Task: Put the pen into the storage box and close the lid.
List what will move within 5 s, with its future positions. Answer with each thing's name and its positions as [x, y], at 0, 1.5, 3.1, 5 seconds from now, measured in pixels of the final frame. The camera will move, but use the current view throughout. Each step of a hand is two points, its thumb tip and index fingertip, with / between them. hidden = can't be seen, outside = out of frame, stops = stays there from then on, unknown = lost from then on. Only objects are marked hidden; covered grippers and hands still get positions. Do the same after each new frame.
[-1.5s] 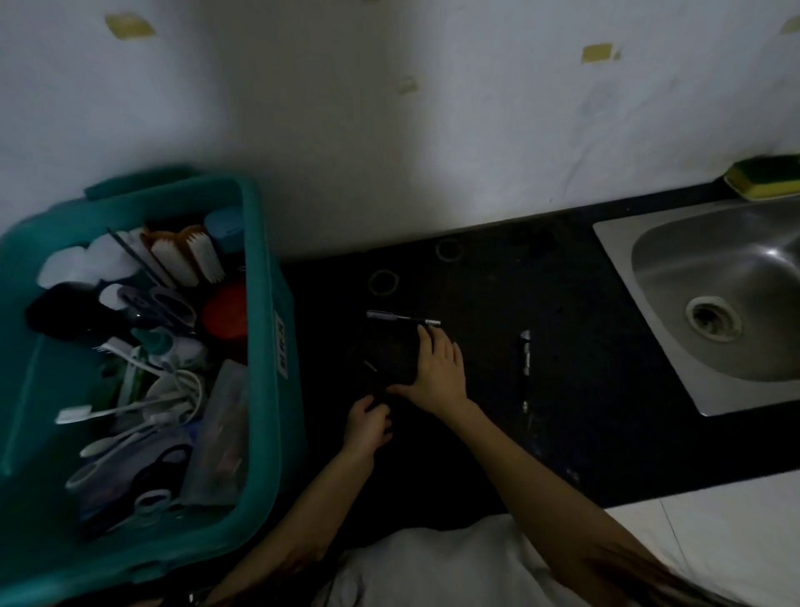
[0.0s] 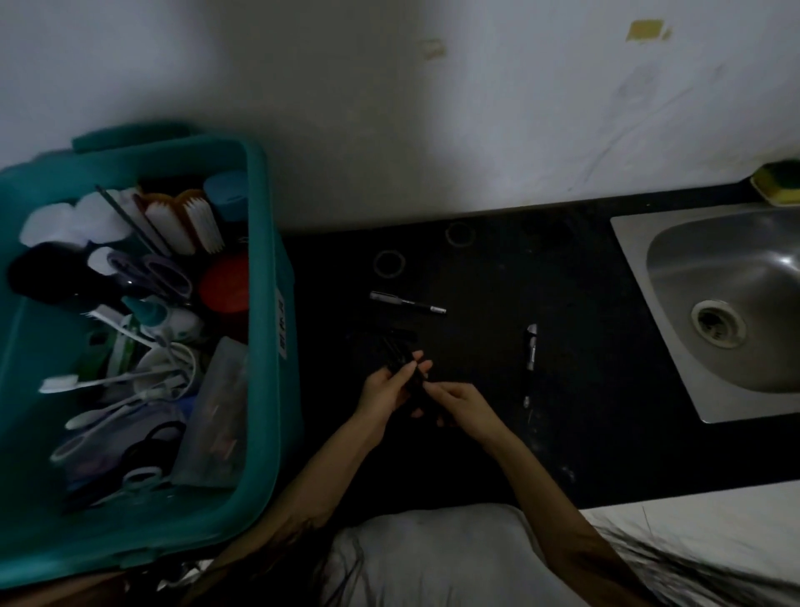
bunch of black pens: [408, 373] [417, 352] [447, 348] [503, 347]
black pen with clear cap and white tip: [408, 303] [404, 301] [452, 370] hidden
left hand: [413, 365]/[421, 355] [417, 363]/[430, 345] [483, 354]/[460, 361] unknown
right hand: [426, 386]/[411, 395] [420, 329]/[422, 325] [517, 354]/[536, 354] [472, 340]/[511, 291]

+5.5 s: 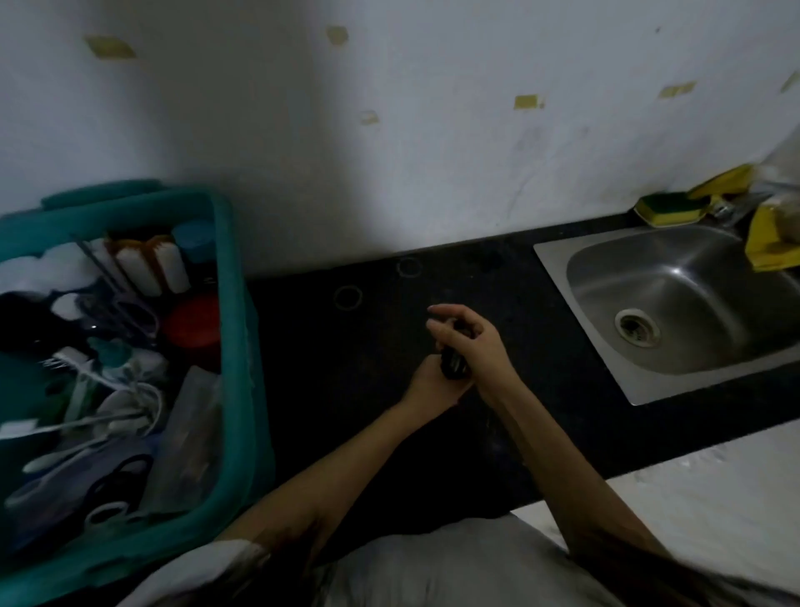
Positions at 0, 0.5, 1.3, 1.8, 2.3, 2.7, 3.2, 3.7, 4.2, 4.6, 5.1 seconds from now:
bunch of black pens: [455, 350] [360, 321] [153, 326] [187, 340] [198, 343] [188, 352] hidden hidden hidden hidden hidden
right hand: [430, 325]/[429, 314] [347, 223]/[363, 273] [119, 247]/[121, 278] [170, 279]/[168, 313] [196, 293]/[175, 314] [183, 336]/[167, 312] [180, 342]/[187, 312] [179, 328]/[200, 298] [147, 298]/[164, 298] [190, 274]/[215, 238] [214, 283]/[245, 280]

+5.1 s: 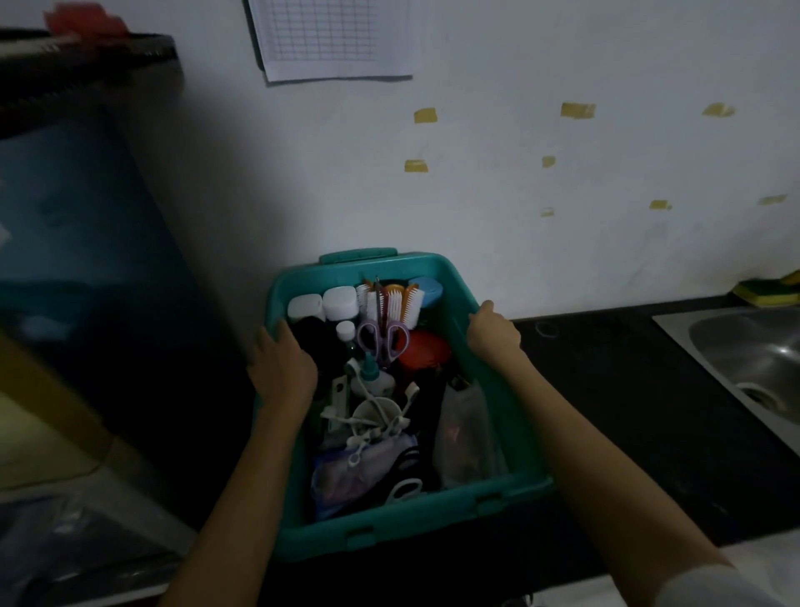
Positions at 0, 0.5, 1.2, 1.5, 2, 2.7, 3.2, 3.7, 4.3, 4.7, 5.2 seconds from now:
teal storage box: [390, 394] [410, 400] [415, 411] [431, 409] [423, 395] [416, 396] [431, 415] [451, 434] [492, 492] [508, 506] outside
left hand: [295, 352]/[275, 322] [310, 344]/[332, 323] [360, 318]/[369, 298] [310, 374]/[301, 345] [321, 469]/[309, 465] [320, 478]/[273, 496] [316, 467]/[310, 513] [357, 554]/[348, 584] outside outside outside
right hand: [472, 315]/[485, 315] [515, 350]/[529, 354] [573, 329]/[590, 325] [507, 305]/[515, 284] [496, 293]/[506, 275] [489, 300]/[495, 308] [528, 324]/[538, 330] [524, 325]/[530, 329] [574, 373]/[579, 377] [591, 388]/[589, 387] [592, 510]/[598, 506]

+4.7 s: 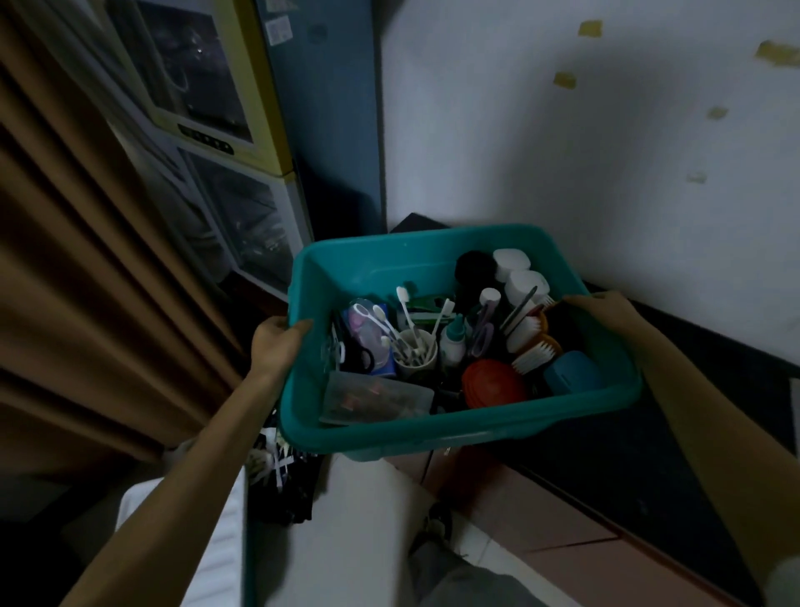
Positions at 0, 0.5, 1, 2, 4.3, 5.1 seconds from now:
teal storage box: [450, 340] [369, 404] outside outside hidden outside
left hand: [310, 318]/[304, 327] [180, 449]/[180, 453] outside unknown
right hand: [560, 298]/[572, 312] [476, 339]/[489, 351] [233, 440]/[250, 449] outside unknown

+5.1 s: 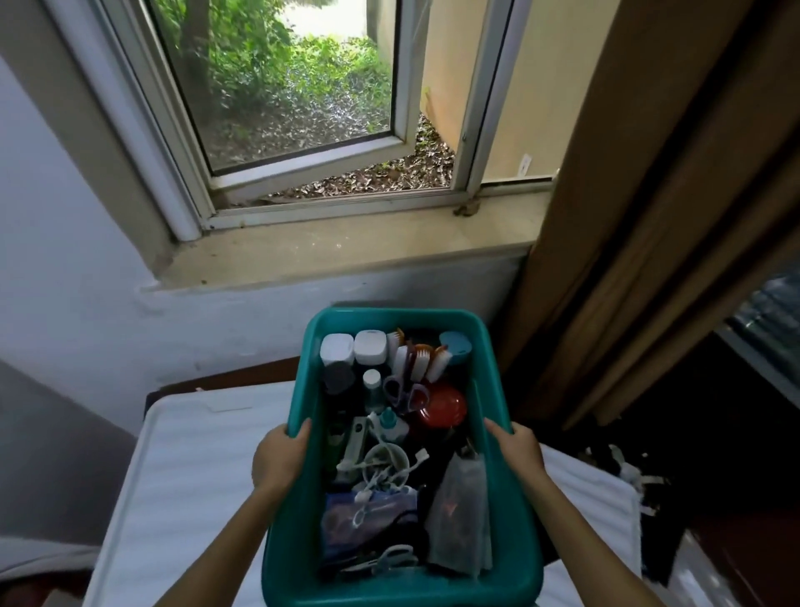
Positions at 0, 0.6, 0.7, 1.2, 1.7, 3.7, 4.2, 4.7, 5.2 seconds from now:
teal storage box: [400, 451] [415, 434] [418, 430] [421, 428] [471, 559] stops
white ribbed plastic lid: [194, 501] [194, 501] [194, 501] [194, 501] [194, 501] [128, 505] [150, 509] [365, 459] [436, 448]
left hand: [307, 419]/[304, 440] [323, 421]/[327, 445] [323, 419]/[329, 446] [328, 425]/[320, 443] [229, 562]/[233, 560] outside outside [217, 547]/[206, 554] [337, 531]/[320, 516]
right hand: [485, 421]/[486, 429] [487, 386]/[489, 394] [489, 383]/[489, 392] [495, 379]/[511, 372] [358, 422]/[354, 406] [250, 478]/[247, 496] [288, 468]/[288, 491] [488, 434]/[481, 438] [536, 417]/[540, 412]

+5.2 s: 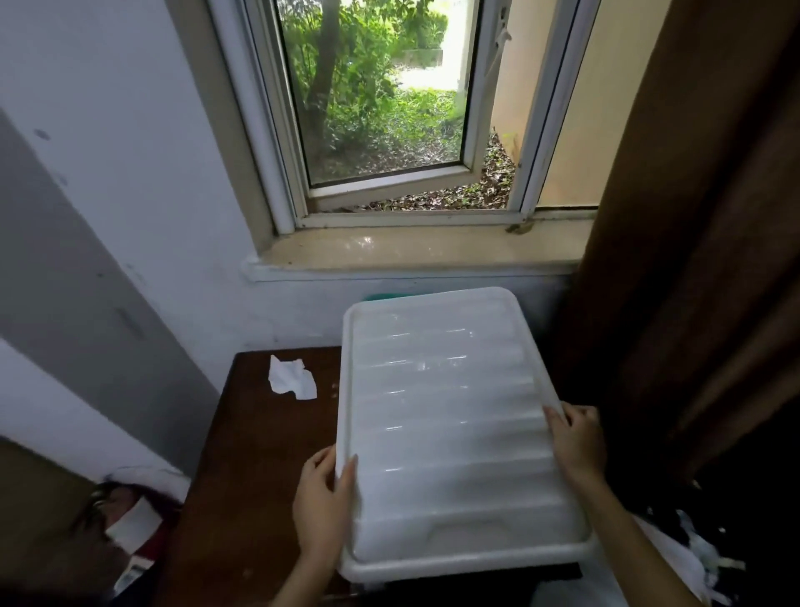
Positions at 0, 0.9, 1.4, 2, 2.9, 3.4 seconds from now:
white ribbed plastic lid: [450, 419] [448, 383] [451, 384] stops
left hand: [352, 456]/[341, 446] [357, 414]/[348, 402] [361, 416]/[347, 399] [350, 422]/[335, 403] [346, 431]/[330, 410] [361, 451]/[334, 429]
right hand: [549, 411]/[557, 410] [533, 375]/[535, 382] [536, 380]/[546, 358] [534, 386]/[539, 361] [533, 383]/[541, 360] [544, 394]/[552, 383]

